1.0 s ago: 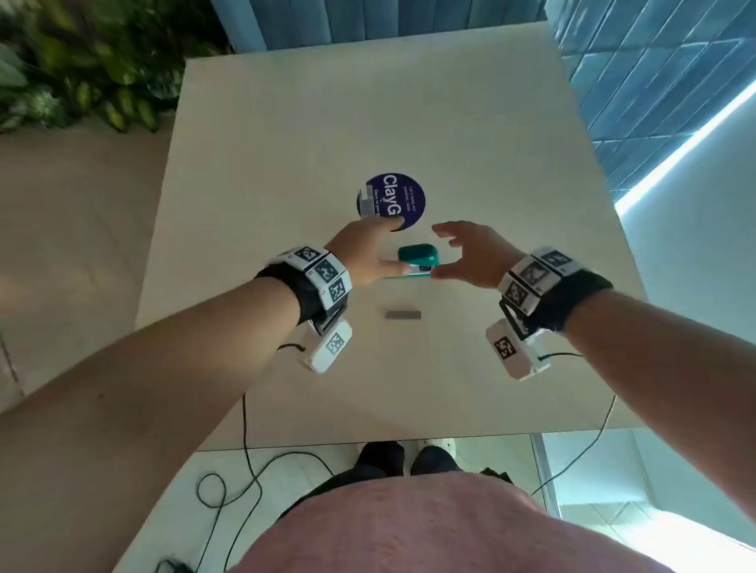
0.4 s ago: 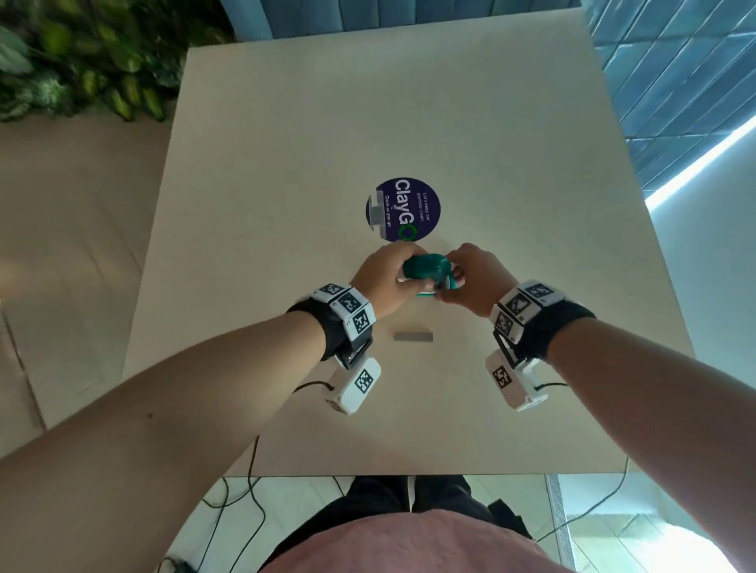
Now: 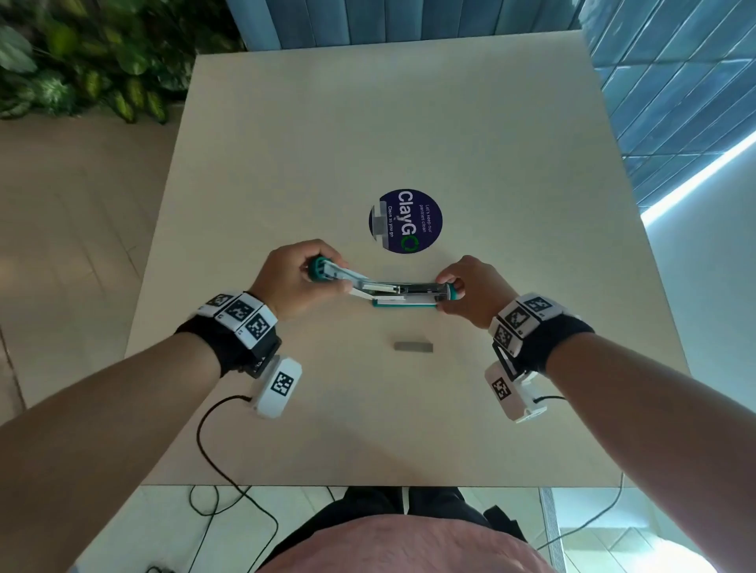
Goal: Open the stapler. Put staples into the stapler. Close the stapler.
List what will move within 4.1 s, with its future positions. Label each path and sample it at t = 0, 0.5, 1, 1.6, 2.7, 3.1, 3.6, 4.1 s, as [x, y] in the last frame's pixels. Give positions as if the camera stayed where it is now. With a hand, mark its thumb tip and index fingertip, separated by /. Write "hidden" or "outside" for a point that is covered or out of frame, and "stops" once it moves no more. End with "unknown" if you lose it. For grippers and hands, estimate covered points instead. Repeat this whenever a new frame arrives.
teal and white stapler: [399, 292] [393, 296] [393, 296] [391, 295] [390, 295] [390, 294] [414, 286] [421, 290]
gray strip of staples: [413, 347] [413, 347] [420, 321] [428, 288] hidden hidden hidden hidden
left hand: [349, 287]/[343, 271] [336, 314]/[336, 290] [344, 309]/[343, 290] [344, 309]/[344, 290] [344, 310]/[342, 290] [324, 309]/[323, 289] [406, 286]/[412, 252] [408, 303]/[408, 281]
right hand: [439, 306]/[436, 286] [440, 307]/[438, 284] [407, 350]/[404, 338] [421, 292]/[419, 293] [422, 301]/[413, 279] [440, 306]/[436, 281] stops

